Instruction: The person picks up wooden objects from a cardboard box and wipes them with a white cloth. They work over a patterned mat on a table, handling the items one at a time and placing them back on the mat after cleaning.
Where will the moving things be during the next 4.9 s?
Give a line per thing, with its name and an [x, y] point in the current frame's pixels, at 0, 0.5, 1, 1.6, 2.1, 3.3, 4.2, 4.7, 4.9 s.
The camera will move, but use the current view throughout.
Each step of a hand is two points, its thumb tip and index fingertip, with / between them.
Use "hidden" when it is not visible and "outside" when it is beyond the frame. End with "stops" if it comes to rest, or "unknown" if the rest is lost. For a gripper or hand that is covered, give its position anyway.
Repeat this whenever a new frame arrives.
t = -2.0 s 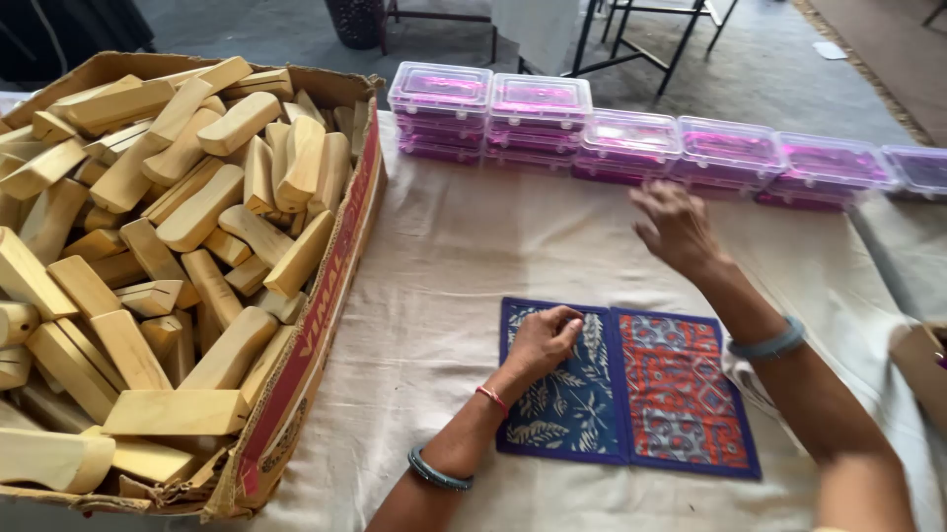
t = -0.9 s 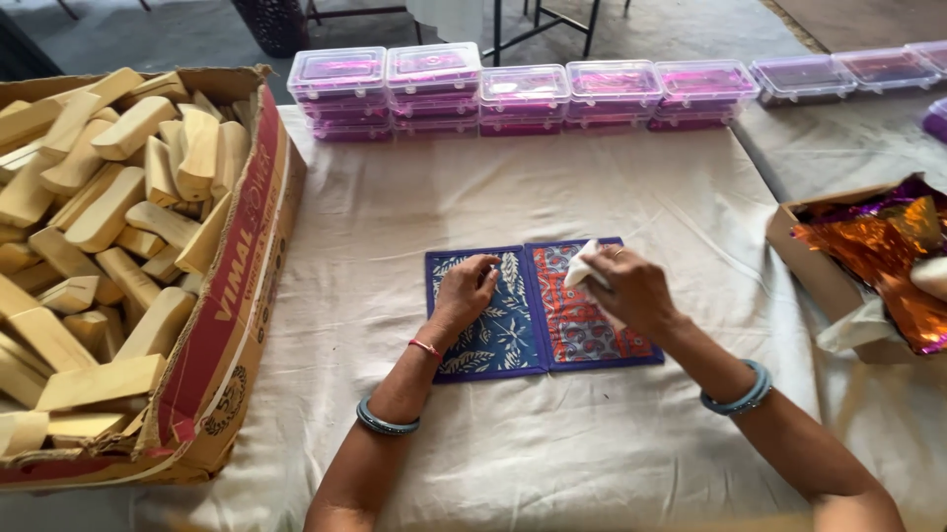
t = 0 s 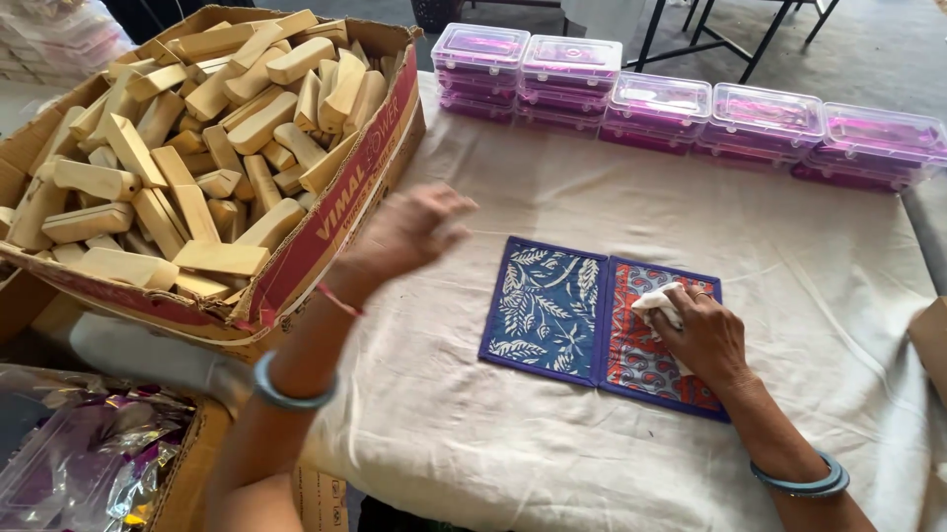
white cloth: [658, 301] [660, 303] [661, 302] [673, 303] [713, 284] [648, 281] [632, 292] [637, 292] [646, 286]
pale wooden handle-shaped block: [345, 87] [345, 87] [335, 84] [631, 273] [629, 293] stops
left hand: [466, 234]/[472, 207] [363, 97]/[334, 62] [331, 103]/[306, 74] [610, 285]/[611, 244] [609, 330]/[589, 300] [628, 349]/[606, 319] stops
right hand: [653, 314]/[668, 295] [658, 317]/[672, 293] [654, 318]/[668, 288] [663, 306]/[670, 283] [711, 280]/[722, 265] [641, 272]/[652, 266] [637, 300]/[643, 287] [627, 295]/[633, 284] [645, 285]/[649, 271]

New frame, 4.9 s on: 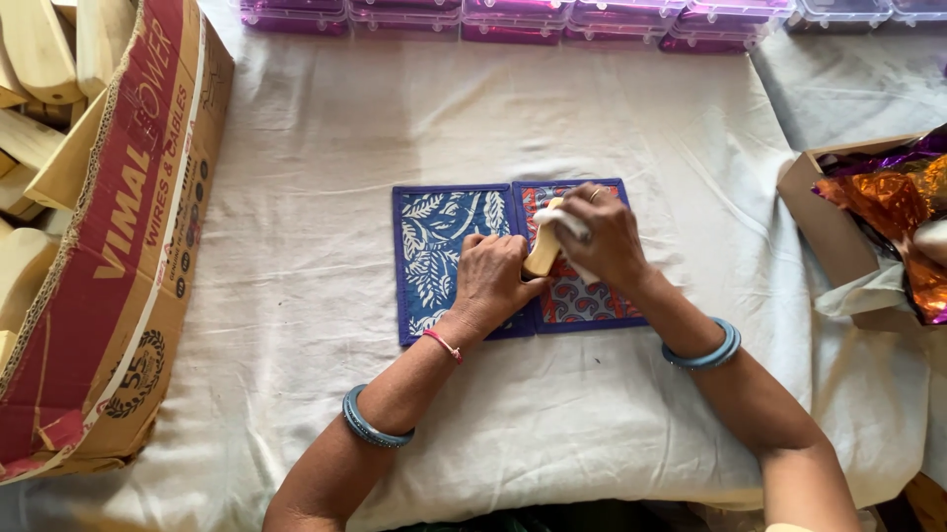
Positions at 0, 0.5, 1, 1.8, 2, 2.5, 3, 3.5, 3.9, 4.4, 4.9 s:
white cloth: [564, 226] [571, 224] [554, 276] [573, 223] [575, 216] [559, 218] [529, 251] [575, 213] [560, 232] [571, 221] [523, 241]
pale wooden handle-shaped block: [545, 245] [546, 243] [552, 230] [546, 243] [542, 234] [531, 221] [544, 212] [544, 227] [542, 240] [532, 225] [541, 224]
left hand: [552, 286]/[521, 265] [550, 286]/[521, 265] [543, 279]/[522, 261] [551, 283]/[521, 264] [551, 263]/[520, 255] [541, 243]/[528, 207] [529, 258]/[528, 220] [533, 258]/[534, 217] [535, 262]/[533, 221] [537, 241]/[508, 211] [516, 256]/[506, 231]
right hand: [556, 219]/[557, 204] [556, 222]/[554, 204] [547, 278]/[533, 266] [562, 220]/[560, 200] [567, 210]/[569, 192] [548, 220]/[550, 194] [522, 266]/[516, 247] [575, 198]/[574, 185] [548, 233]/[541, 220] [564, 208]/[562, 193] [520, 266]/[513, 238]

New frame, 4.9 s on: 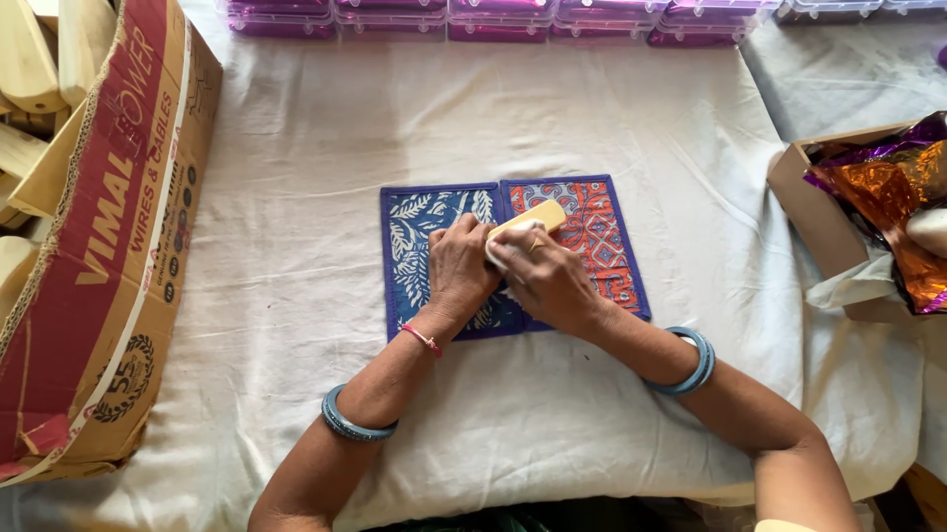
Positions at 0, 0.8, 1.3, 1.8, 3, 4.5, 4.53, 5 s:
white cloth: [511, 242] [500, 246] [574, 218] [544, 225] [550, 255] [544, 231] stops
pale wooden handle-shaped block: [530, 225] [532, 226] [523, 227] [516, 238] [478, 227] [505, 245] [507, 243] [509, 252]
left hand: [506, 257]/[496, 233] [510, 261]/[498, 230] [501, 219]/[493, 207] [524, 252]/[494, 247] [480, 205]/[482, 201] [500, 228]/[520, 195] [507, 234]/[520, 195] [492, 217]/[522, 216]
right hand: [509, 267]/[500, 239] [506, 266]/[491, 244] [570, 204]/[567, 190] [546, 232]/[540, 212] [555, 245]/[553, 238] [524, 260]/[521, 251] [531, 248]/[530, 240] [542, 232]/[533, 214]

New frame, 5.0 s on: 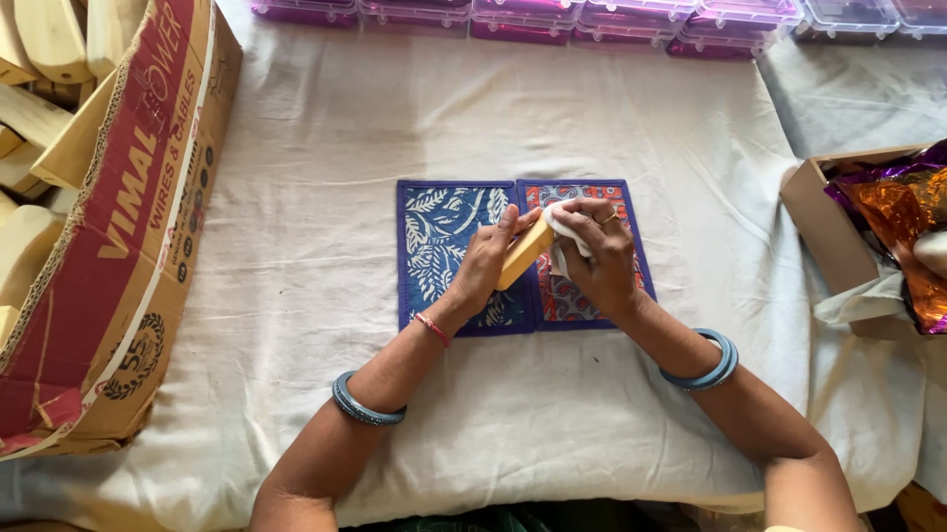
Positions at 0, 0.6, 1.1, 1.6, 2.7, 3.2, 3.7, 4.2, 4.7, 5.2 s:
white cloth: [565, 226] [524, 262] [568, 251] [568, 249] [570, 243] [581, 230] [587, 245] [560, 218] [526, 238] [563, 219]
pale wooden handle-shaped block: [527, 248] [528, 237] [530, 254] [518, 235] [517, 219] [535, 226] [525, 224] [529, 240] [506, 245] [529, 237]
left hand: [513, 212]/[541, 214] [498, 199]/[544, 202] [542, 238]/[556, 224] [507, 206]/[531, 190] [494, 207]/[499, 196] [530, 253]/[522, 194] [531, 252]/[515, 194] [528, 283]/[504, 232] [508, 280]/[495, 246] [512, 277]/[496, 245]
right hand: [563, 230]/[555, 212] [519, 293]/[498, 280] [573, 214]/[558, 207] [578, 216]/[569, 211] [560, 232]/[563, 203] [583, 202]/[580, 193] [602, 288]/[563, 242] [558, 223]/[574, 190] [517, 255]/[525, 227] [562, 233]/[565, 208]

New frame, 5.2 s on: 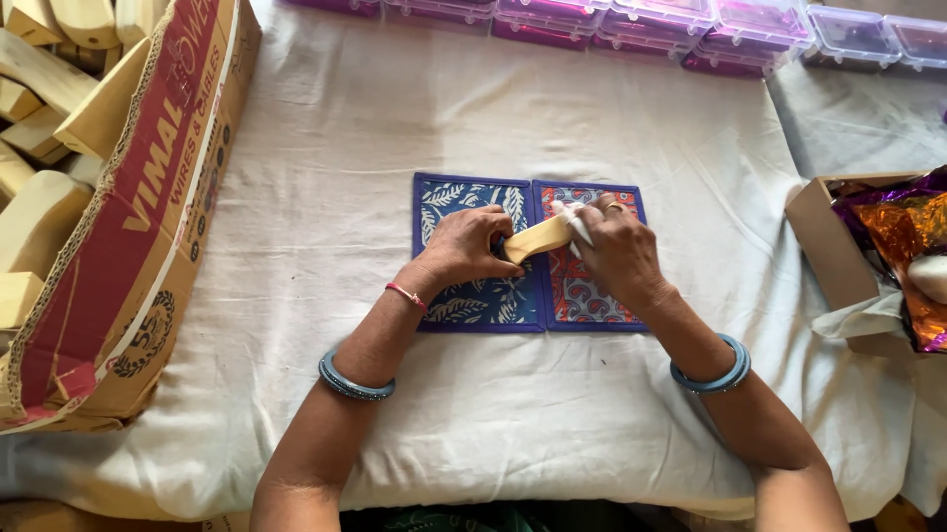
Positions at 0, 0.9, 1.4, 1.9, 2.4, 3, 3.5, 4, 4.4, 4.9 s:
white cloth: [573, 222] [593, 223] [573, 229] [554, 231] [567, 259] [577, 245] [545, 245] [575, 231] [545, 254] [552, 226]
pale wooden handle-shaped block: [539, 238] [539, 228] [541, 235] [533, 224] [526, 224] [521, 230] [526, 244] [529, 243] [516, 231] [526, 251]
left hand: [519, 276]/[505, 244] [521, 214]/[511, 209] [528, 229]/[532, 202] [524, 225]/[538, 189] [514, 201]/[516, 194] [516, 198]/[537, 193] [505, 196]/[554, 203] [512, 197]/[552, 209] [501, 191]/[536, 184] [515, 197]/[555, 190]
right hand: [570, 235]/[575, 211] [591, 213]/[598, 201] [559, 242]/[566, 218] [544, 266]/[533, 240] [555, 275]/[563, 250] [548, 270]/[568, 251] [538, 271]/[540, 240] [556, 243]/[564, 221] [533, 280]/[536, 256] [525, 274]/[538, 222]

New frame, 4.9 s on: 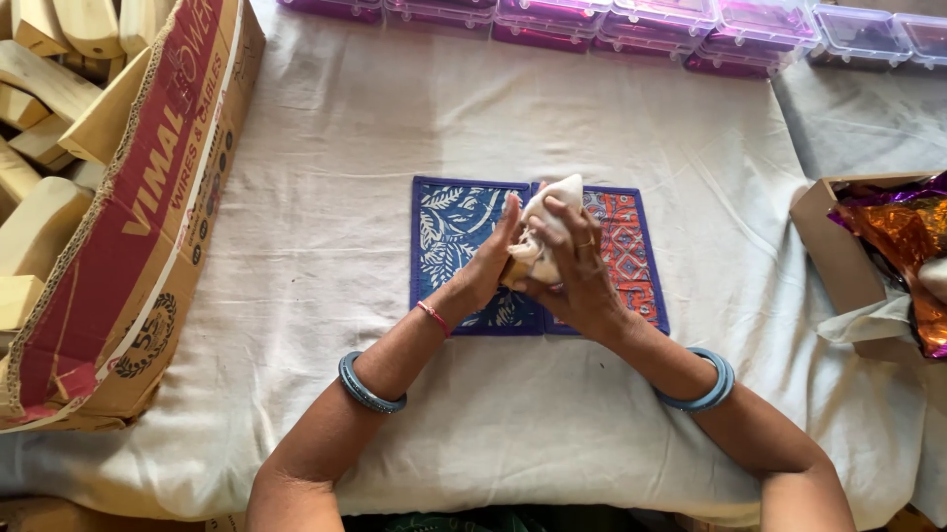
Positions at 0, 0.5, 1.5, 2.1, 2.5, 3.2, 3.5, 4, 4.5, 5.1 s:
white cloth: [549, 226] [557, 217] [571, 241] [568, 241] [579, 204] [527, 242] [550, 225] [517, 264] [535, 244] [535, 250]
pale wooden handle-shaped block: [524, 251] [521, 251] [529, 250] [516, 231] [526, 242] [520, 224] [518, 236] [529, 226] [524, 233] [507, 214]
left hand: [511, 197]/[553, 190] [502, 197]/[549, 196] [531, 209]/[551, 232] [523, 209]/[532, 191] [513, 196]/[550, 197] [502, 190]/[540, 194] [516, 197]/[543, 191] [495, 188]/[539, 182] [502, 190]/[545, 187] [500, 202]/[491, 174]
right hand: [523, 274]/[535, 222] [546, 258]/[539, 235] [571, 227]/[570, 219] [565, 240]/[572, 221] [577, 214]/[604, 177] [532, 279]/[511, 252] [551, 248]/[544, 220] [530, 306]/[504, 284] [540, 278]/[523, 246] [535, 285]/[510, 267]

